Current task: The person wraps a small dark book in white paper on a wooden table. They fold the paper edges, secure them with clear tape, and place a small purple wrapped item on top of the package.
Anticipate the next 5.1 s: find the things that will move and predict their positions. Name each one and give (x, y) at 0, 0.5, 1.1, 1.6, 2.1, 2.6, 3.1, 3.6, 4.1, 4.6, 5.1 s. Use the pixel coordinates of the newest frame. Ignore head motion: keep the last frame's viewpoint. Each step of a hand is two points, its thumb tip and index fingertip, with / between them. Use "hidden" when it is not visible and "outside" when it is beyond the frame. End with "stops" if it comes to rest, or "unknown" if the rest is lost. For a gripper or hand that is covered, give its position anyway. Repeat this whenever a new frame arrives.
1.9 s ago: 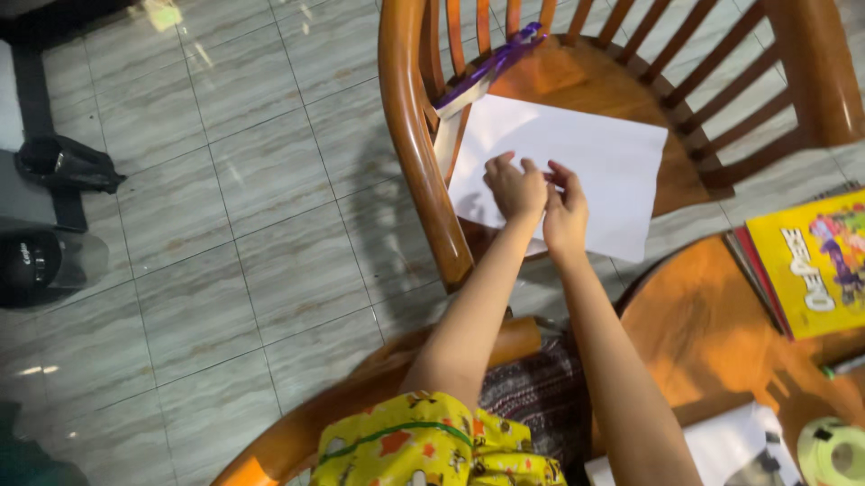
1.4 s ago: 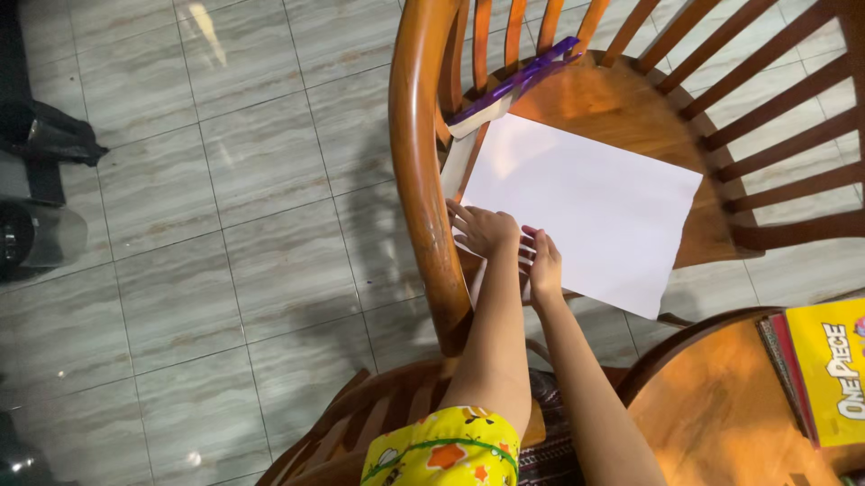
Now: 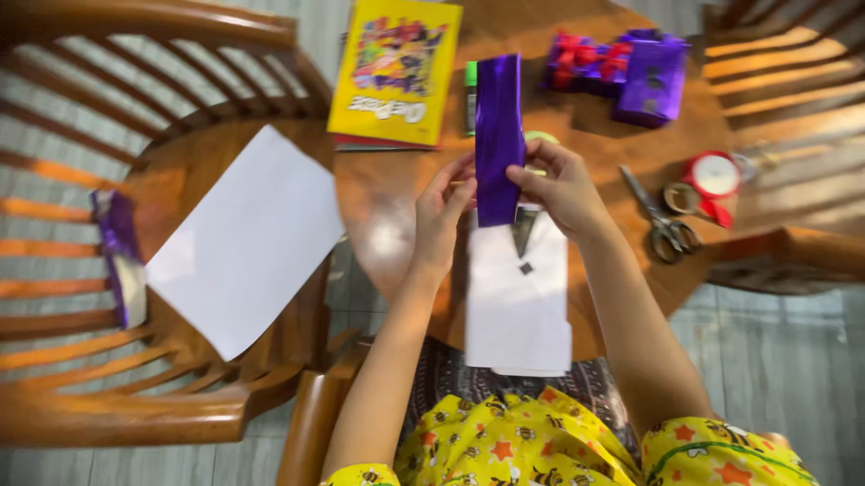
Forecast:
purple foil wrapping strip: (499, 140) (649, 198) (702, 259) (734, 262) (729, 257) (718, 278) (729, 276) (716, 279) (699, 275) (690, 278) (690, 274)
left hand: (474, 182)/(469, 152) (611, 209)/(609, 189) (654, 254)/(666, 224) (661, 264)/(662, 234) (662, 269)/(681, 235) (665, 265)/(669, 252) (670, 263)/(655, 260) (662, 265)/(654, 254) (646, 262)/(638, 256) (637, 260)/(630, 256) (637, 257)/(634, 253)
right hand: (512, 168)/(511, 154) (647, 205)/(647, 203) (671, 258)/(679, 239) (691, 262)/(695, 249) (689, 270)/(702, 249) (673, 280)/(687, 260) (703, 277)/(716, 262) (696, 277)/(696, 266) (698, 272)/(690, 269) (698, 270)/(687, 269) (717, 288)/(725, 252)

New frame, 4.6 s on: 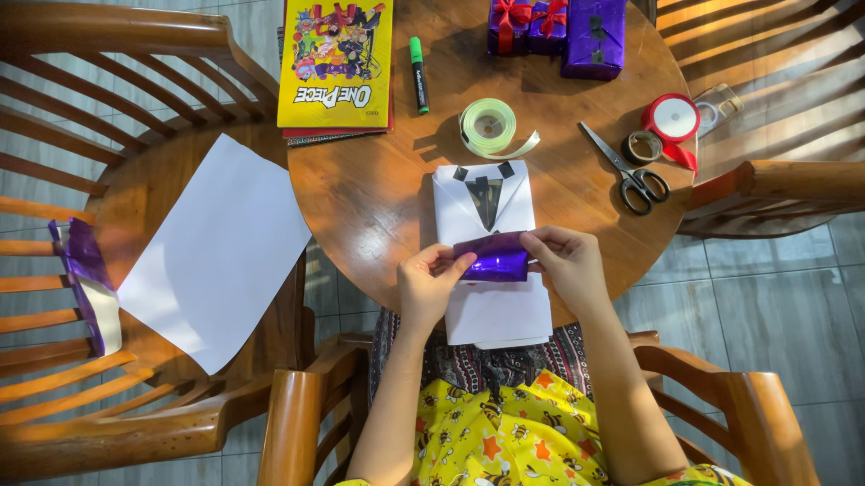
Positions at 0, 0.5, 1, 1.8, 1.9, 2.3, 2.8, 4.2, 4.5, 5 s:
purple foil wrapping strip: (492, 258) (493, 254) (531, 288) (499, 272) (500, 274) (497, 273) (500, 273) (507, 180) (495, 188) (491, 187)
left hand: (470, 256)/(468, 253) (472, 251)/(472, 249) (510, 266)/(516, 259) (494, 250)/(490, 243) (492, 247)/(490, 244) (492, 255)/(486, 247) (498, 276)/(493, 263) (480, 202)/(459, 208) stops
right hand: (526, 238)/(520, 240) (536, 249)/(529, 215) (536, 291)/(532, 281) (510, 258)/(505, 244) (511, 253)/(507, 245) (507, 245)/(504, 240) (508, 245)/(507, 241) (518, 178)/(524, 171) (507, 180)/(514, 164) (495, 182)/(489, 158)

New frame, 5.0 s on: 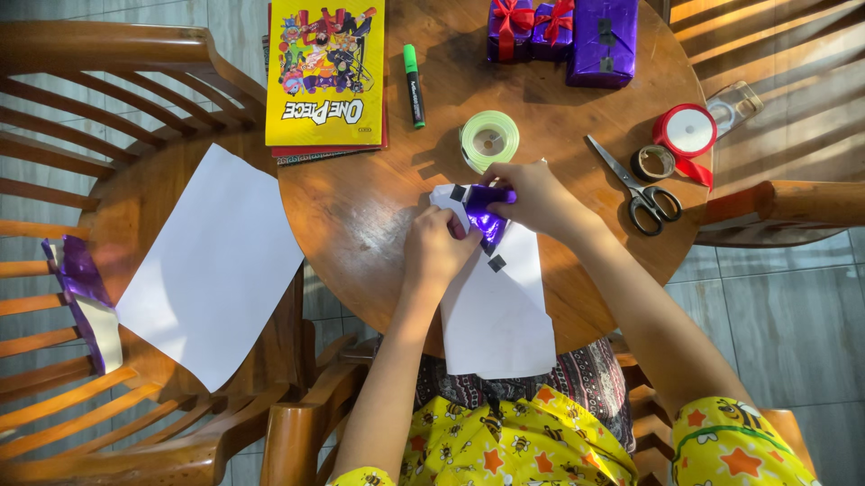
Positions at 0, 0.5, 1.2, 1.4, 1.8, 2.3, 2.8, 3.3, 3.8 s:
left hand: (479, 230)/(456, 236) (481, 220)/(456, 180) (473, 253)/(468, 236) (470, 249)/(466, 233) (443, 190)/(448, 173) (445, 192)/(448, 173) (442, 217)/(441, 206) (474, 263)/(474, 245) (486, 265)/(484, 237)
right hand: (492, 208)/(485, 184) (487, 207)/(481, 188) (485, 203)/(474, 184) (486, 202)/(473, 178) (480, 202)/(463, 166) (482, 211)/(460, 168) (483, 196)/(470, 185) (486, 209)/(467, 179) (484, 194)/(472, 165)

